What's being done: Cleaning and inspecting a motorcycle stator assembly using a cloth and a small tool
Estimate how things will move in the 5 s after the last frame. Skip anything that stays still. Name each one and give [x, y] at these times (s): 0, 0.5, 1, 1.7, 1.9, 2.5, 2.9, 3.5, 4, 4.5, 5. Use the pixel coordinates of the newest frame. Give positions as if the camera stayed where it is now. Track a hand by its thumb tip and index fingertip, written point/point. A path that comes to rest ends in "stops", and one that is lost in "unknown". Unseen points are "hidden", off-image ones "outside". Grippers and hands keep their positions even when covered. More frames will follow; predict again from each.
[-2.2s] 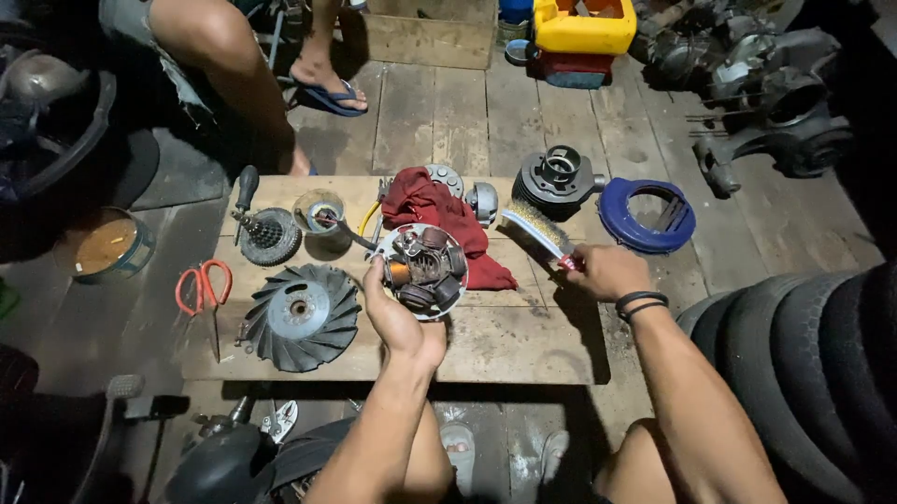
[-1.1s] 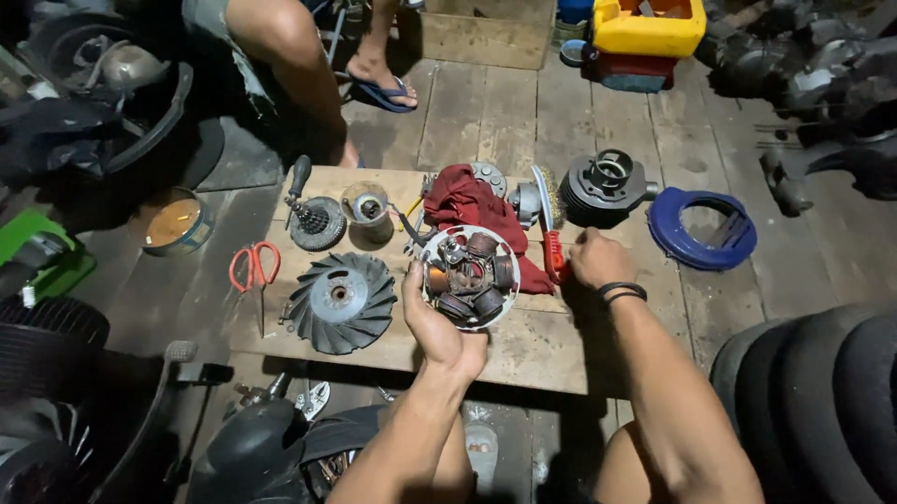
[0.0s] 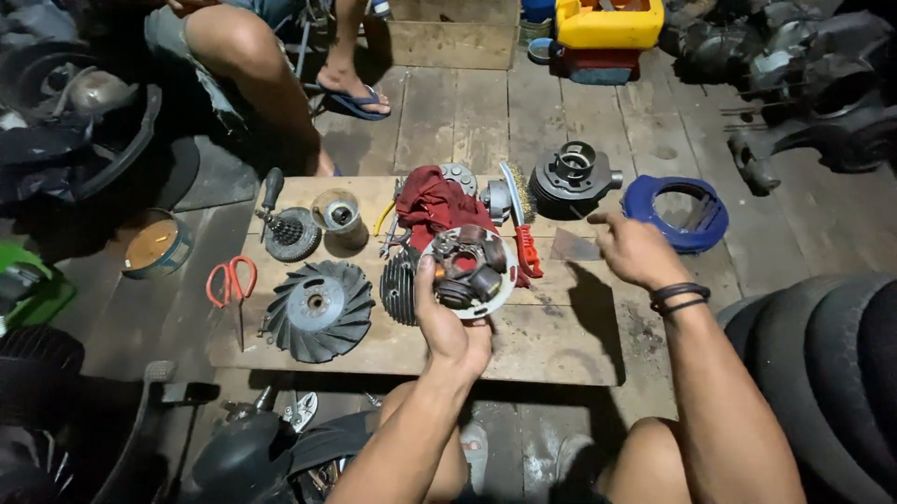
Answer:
round stator plate with coils and cable: [469, 272] [466, 264] [464, 264] [472, 267] [472, 268] [480, 269] [523, 302] [546, 303] [575, 335] [574, 333] [570, 354]
thin metal pick tool: [594, 220] [540, 276] [530, 280] [533, 293] [535, 296] [602, 227] [559, 252] [569, 236] [623, 243] [621, 243] [625, 266]
left hand: [427, 254]/[447, 251] [426, 247]/[442, 247] [426, 254]/[440, 250] [434, 254]/[447, 244] [433, 254]/[449, 242] [415, 255]/[460, 234] [447, 281]/[492, 253] [604, 332]/[544, 319] [582, 423]/[505, 286] [588, 413]/[508, 274] [581, 442]/[502, 294]
right hand: [599, 240]/[592, 226] [567, 276]/[563, 276] [549, 297]/[561, 305] [553, 311]/[574, 329] [546, 315]/[570, 337] [603, 263]/[598, 252] [568, 260]/[555, 261] [562, 251]/[545, 257] [618, 271]/[575, 270] [610, 273]/[578, 276] [610, 296]/[577, 295]

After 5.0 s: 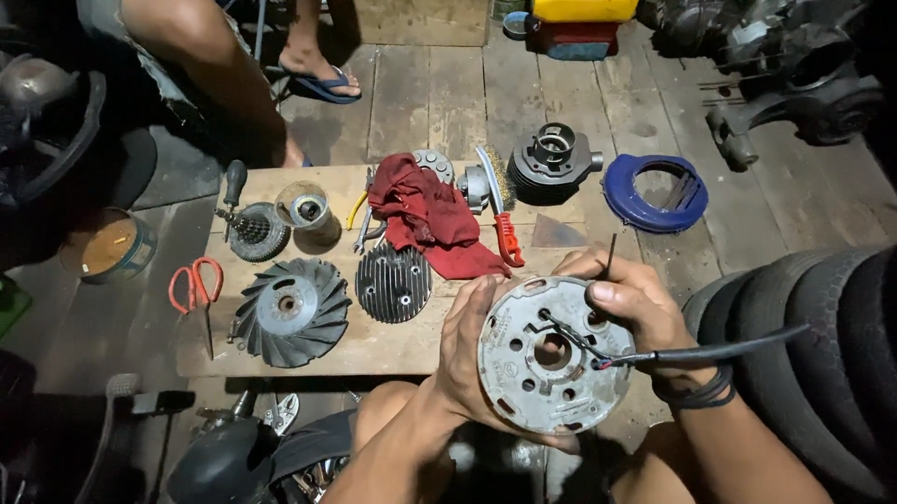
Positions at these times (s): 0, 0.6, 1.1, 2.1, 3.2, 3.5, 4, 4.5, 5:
thin metal pick tool: [610, 258] [613, 265] [616, 268] [619, 273] [619, 271] [619, 269] stops
left hand: [569, 445]/[480, 295] [561, 448]/[485, 291] [566, 452]/[490, 291] [561, 454]/[494, 295] [571, 454]/[497, 294] [571, 451]/[499, 291] stops
right hand: [595, 291]/[560, 290] [598, 296]/[564, 290] [600, 300]/[566, 289] [598, 313]/[569, 300] [598, 310]/[570, 299] stops

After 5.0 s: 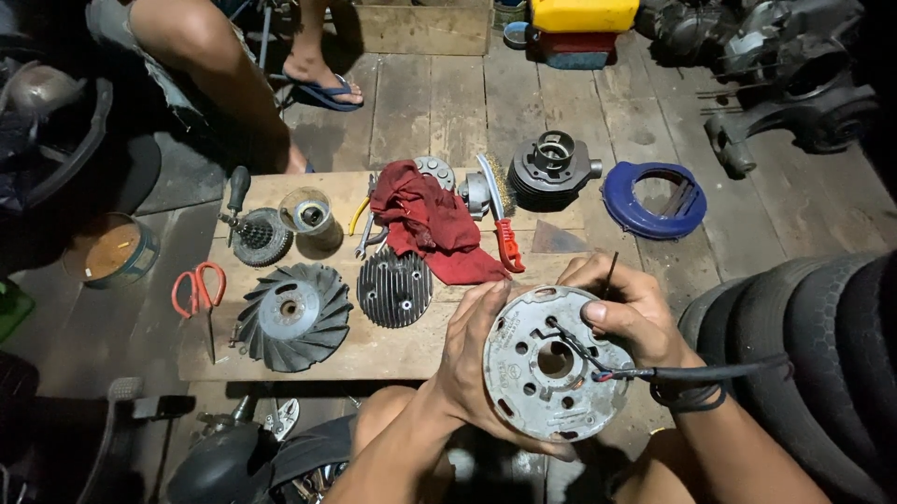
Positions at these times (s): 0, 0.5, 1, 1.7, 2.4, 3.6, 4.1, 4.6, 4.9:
round stator plate with coils and cable: [558, 363] [556, 362] [554, 349] [550, 318] [541, 311] [467, 283] [448, 283] [452, 285] [458, 286]
thin metal pick tool: [610, 273] [608, 272] [606, 262] [606, 235] [614, 242] [491, 323] [463, 324] stops
left hand: [565, 455]/[500, 294] [565, 454]/[498, 291] [555, 433]/[495, 277] [547, 403]/[510, 251] [554, 403]/[492, 242] [400, 270]/[447, 237] [385, 274]/[428, 242] [390, 276]/[433, 244] [395, 276]/[438, 248]
right hand: [591, 311]/[565, 297] [589, 310]/[565, 296] [586, 299]/[568, 289] [589, 265]/[567, 262] [585, 259]/[558, 251] [528, 328]/[522, 310] [509, 341]/[493, 321] stops

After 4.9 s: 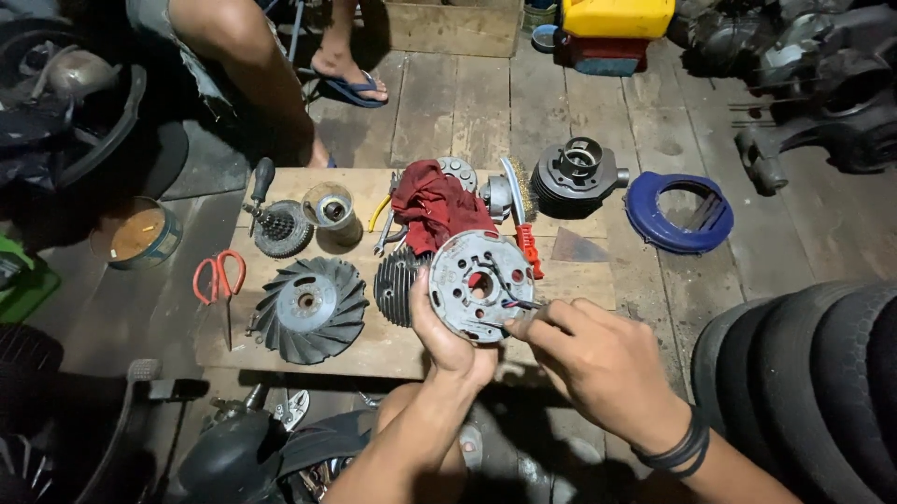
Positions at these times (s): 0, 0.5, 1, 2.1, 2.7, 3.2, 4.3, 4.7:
round stator plate with coils and cable: [481, 286] [481, 287] [480, 285] [478, 285] [479, 286] [472, 286] [465, 285] [462, 282]
thin metal pick tool: [489, 325] [488, 327] [489, 326] [480, 324] [476, 323] [503, 328] [496, 321] [506, 314]
left hand: [418, 272]/[462, 246] [424, 273]/[464, 249] [422, 273]/[466, 249] [417, 273]/[454, 246] [414, 274]/[456, 247] [410, 275]/[453, 247] [399, 278]/[439, 247] [396, 278]/[435, 246]
right hand: [529, 347]/[516, 326] [526, 348]/[516, 329] [524, 345]/[513, 329] [512, 345]/[510, 330] [507, 347]/[500, 328] [531, 340]/[536, 334] [530, 339]/[516, 322] [525, 345]/[518, 327]

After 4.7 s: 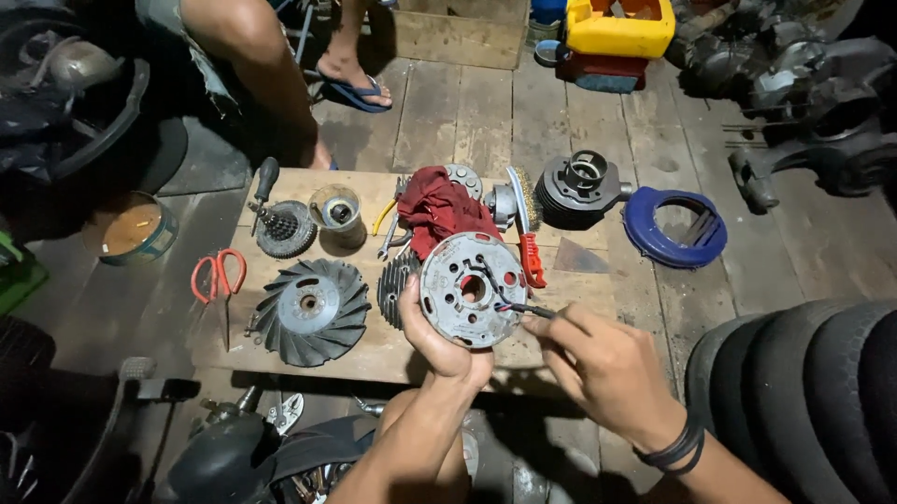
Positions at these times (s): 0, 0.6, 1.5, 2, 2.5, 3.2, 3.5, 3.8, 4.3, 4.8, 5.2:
round stator plate with coils and cable: [472, 290] [471, 292] [472, 292] [469, 290] [471, 289] [470, 292] [469, 290] [472, 291] [471, 290] [472, 293] [529, 326]
thin metal pick tool: [516, 322] [496, 335] [500, 334] [506, 330] [528, 328] [508, 342] [517, 322] [498, 339] [496, 334] [509, 329] [578, 320]
left hand: [408, 284]/[446, 253] [408, 282]/[443, 250] [409, 284]/[446, 252] [406, 285]/[441, 252] [404, 284]/[441, 250] [405, 285]/[442, 250] [405, 285]/[440, 251] [408, 283]/[443, 253] [406, 286]/[440, 253] [410, 287]/[447, 253] [521, 349]/[497, 282]
right hand: [534, 354]/[528, 335] [534, 352]/[525, 333] [533, 351]/[528, 337] [536, 353]/[523, 335] [546, 351]/[542, 350] [538, 353]/[535, 341] [539, 355]/[532, 341] [532, 355]/[522, 341] [538, 349]/[525, 332] [539, 345]/[527, 326] [586, 314]/[557, 290]

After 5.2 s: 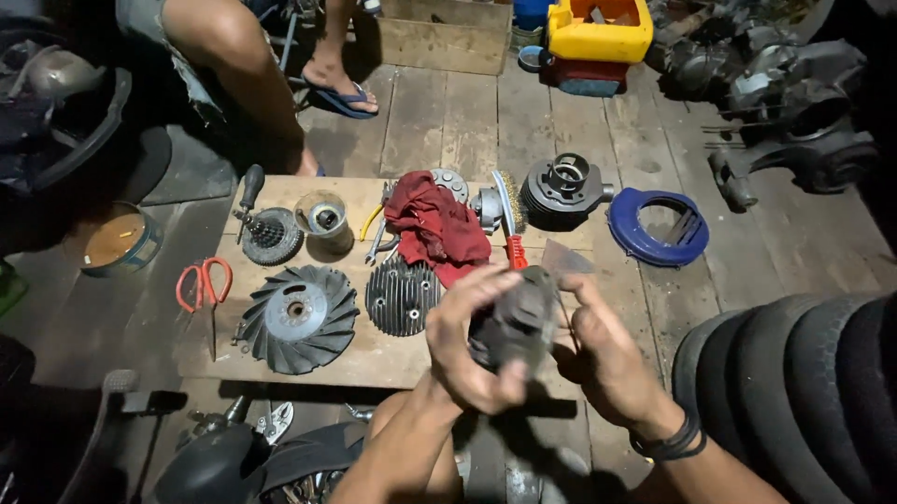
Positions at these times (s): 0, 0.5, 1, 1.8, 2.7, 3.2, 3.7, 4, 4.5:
round stator plate with coils and cable: [516, 322] [596, 294] [575, 302] [550, 305] [541, 301] [541, 299] [553, 302] [553, 304] [549, 297]
thin metal pick tool: [565, 315] [624, 301] [684, 287] [646, 295] [635, 286] [632, 279] [628, 272] [598, 262] [601, 258]
left hand: [509, 345]/[483, 280] [537, 348]/[518, 313] [543, 314]/[542, 281] [509, 326]/[509, 282] [501, 309]/[502, 276] [496, 301]/[502, 272] [517, 324]/[517, 281] [539, 338]/[522, 281] [532, 324]/[514, 276]
right hand: [572, 310]/[544, 286] [651, 263]/[625, 267] [636, 280]/[613, 277] [614, 285]/[578, 262] [593, 278]/[571, 266] [590, 276]/[572, 266] [588, 273]/[571, 279] [560, 284]/[549, 284] [560, 272]/[549, 273]

